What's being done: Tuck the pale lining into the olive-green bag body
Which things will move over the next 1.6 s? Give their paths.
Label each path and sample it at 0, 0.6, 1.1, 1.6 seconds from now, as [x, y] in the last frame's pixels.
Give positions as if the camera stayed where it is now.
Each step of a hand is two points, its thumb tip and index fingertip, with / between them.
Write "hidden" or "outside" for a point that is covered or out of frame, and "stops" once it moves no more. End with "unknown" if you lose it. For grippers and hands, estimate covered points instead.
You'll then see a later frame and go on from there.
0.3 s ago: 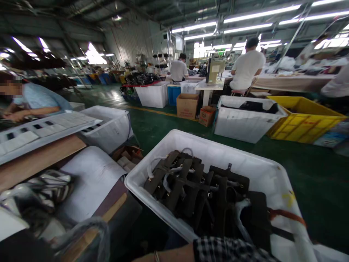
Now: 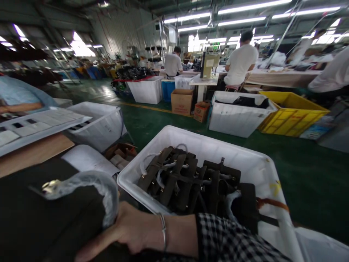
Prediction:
olive-green handbag with back pocket and plastic-wrapped handle: hidden [176, 104] [170, 114] [166, 115]

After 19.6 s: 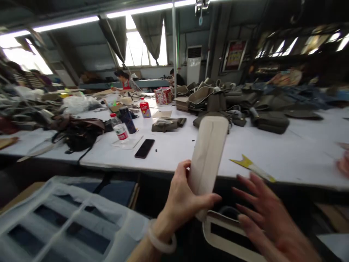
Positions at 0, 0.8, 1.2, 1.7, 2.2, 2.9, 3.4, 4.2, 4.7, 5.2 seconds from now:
open olive-green bag body with handle: [232, 234] [232, 234] [232, 234] [242, 252] [236, 245] [239, 247] [248, 251] [250, 249] [251, 255] [251, 250]
pale lining insert with rounded base: [207, 162] [287, 214] [277, 220] [267, 231] [252, 241] [246, 240] [253, 241] [256, 245] [261, 246] [261, 247]
left hand: [215, 195]/[193, 164] [233, 205]/[227, 176] [224, 212]/[226, 206] [219, 228]/[221, 216] [197, 220]/[209, 220] [198, 221]/[208, 221] [198, 220]/[209, 220] [199, 220]/[210, 219] [199, 214]/[214, 215] [221, 225]/[216, 216]
right hand: [247, 218]/[255, 180] [306, 246]/[310, 199] [290, 250]/[294, 206] [288, 251]/[280, 212] outside/[255, 232] [263, 255]/[245, 233] [240, 241]/[224, 227] [237, 255]/[220, 230] [234, 244]/[221, 231] [234, 241]/[224, 232]

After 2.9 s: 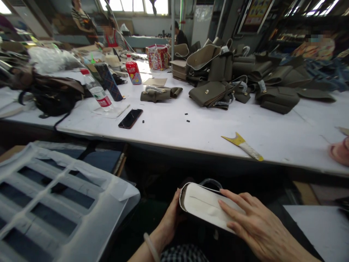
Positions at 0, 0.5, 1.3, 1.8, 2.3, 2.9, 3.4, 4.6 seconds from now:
open olive-green bag body with handle: [213, 208] [220, 212] [221, 211] [221, 215] [222, 212] [221, 212] [222, 213] [221, 215]
pale lining insert with rounded base: [219, 209] [225, 210] [227, 214] [232, 215] [231, 216] [230, 214] [231, 214] [233, 216]
left hand: [178, 190]/[189, 189] [178, 189]/[190, 189] [179, 189]/[190, 188] [179, 184]/[194, 186] [197, 195]/[195, 187] [197, 196]/[195, 185] [196, 194]/[194, 183] [178, 186]/[190, 183]
right hand: [231, 222]/[219, 203] [213, 209]/[200, 197] [208, 219]/[195, 200] [206, 211]/[196, 200] [207, 209]/[199, 201] [206, 185]/[206, 193] [214, 214]/[198, 202] [215, 214]/[196, 200]

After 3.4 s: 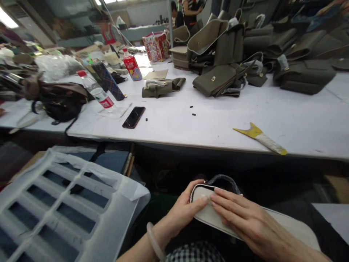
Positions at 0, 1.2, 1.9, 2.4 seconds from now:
left hand: [208, 198]/[204, 183] [187, 187]/[200, 183] [190, 191]/[198, 183] [191, 194]/[197, 185]

